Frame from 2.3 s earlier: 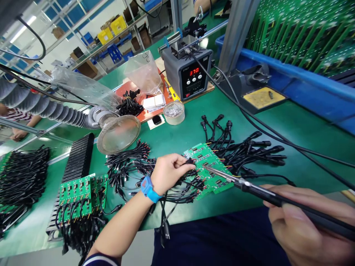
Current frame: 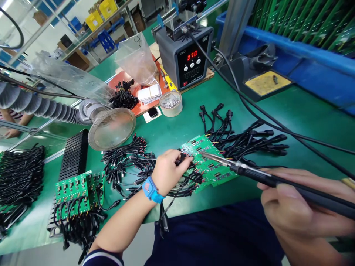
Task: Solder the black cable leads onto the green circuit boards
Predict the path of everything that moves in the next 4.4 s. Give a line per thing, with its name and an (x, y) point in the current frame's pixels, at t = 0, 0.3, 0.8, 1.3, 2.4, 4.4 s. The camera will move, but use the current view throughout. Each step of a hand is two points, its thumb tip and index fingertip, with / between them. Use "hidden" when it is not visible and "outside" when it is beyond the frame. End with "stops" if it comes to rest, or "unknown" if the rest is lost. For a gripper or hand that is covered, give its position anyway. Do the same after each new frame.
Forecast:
soldering iron: (275, 181) (278, 180) (275, 180) (265, 177) (255, 170) hidden
black cable lead: (181, 158) (174, 152) (182, 152) (182, 154) (180, 153) hidden
left hand: (191, 159)/(186, 161) (185, 151)/(185, 150) (182, 149)/(186, 142) (185, 153)/(186, 148) (184, 154)/(185, 149) (182, 190)/(183, 184)
right hand: (279, 181)/(277, 180) (286, 179)/(280, 185) (277, 178)/(272, 180) (260, 174)/(257, 172) (249, 171)/(256, 168) unknown

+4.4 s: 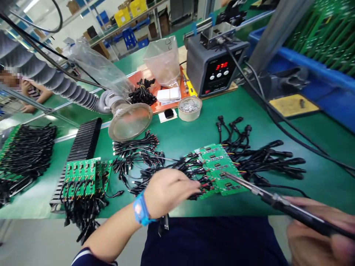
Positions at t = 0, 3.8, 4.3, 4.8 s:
soldering iron: hidden (344, 73) (354, 72) (354, 72)
green circuit board panel with black cables: (217, 170) (217, 170) (217, 170) (227, 170)

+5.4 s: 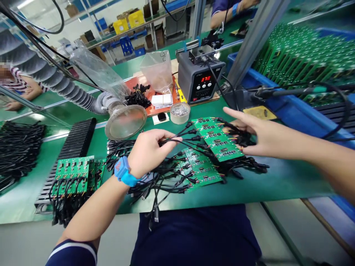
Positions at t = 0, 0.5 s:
green circuit board panel with black cables: (216, 139) (226, 140)
left hand: (179, 141)/(177, 141) (183, 144)/(182, 133)
right hand: (235, 145)/(223, 112) (227, 146)/(220, 137)

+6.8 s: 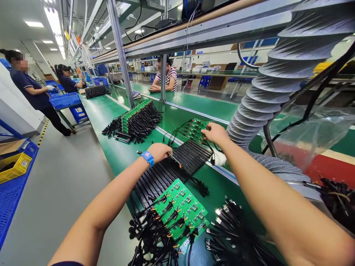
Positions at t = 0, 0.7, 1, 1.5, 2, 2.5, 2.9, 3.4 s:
green circuit board panel with black cables: (175, 159) (178, 157) (180, 156) (181, 153) (178, 144) (189, 137) stops
left hand: (167, 155)/(171, 156) (172, 153)/(174, 151) (175, 152)/(174, 146) (176, 148)/(173, 144) (172, 151)/(169, 149) (165, 160)/(161, 154) (161, 160)/(157, 154) (152, 141)/(149, 136)
right hand: (199, 131)/(203, 130) (204, 136)/(208, 136) (203, 135)/(207, 135) (178, 146)/(181, 145) (176, 140)/(178, 137) (189, 134)/(192, 131) (195, 126)/(200, 122) unknown

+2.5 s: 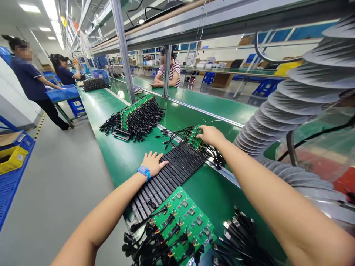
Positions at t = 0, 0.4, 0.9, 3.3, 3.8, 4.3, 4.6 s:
green circuit board panel with black cables: hidden hidden hidden hidden hidden outside (193, 134)
left hand: (167, 163)/(162, 155) (162, 162)/(158, 155) (153, 143)/(150, 136) outside unknown
right hand: (195, 134)/(198, 131) (204, 126)/(210, 122) unknown

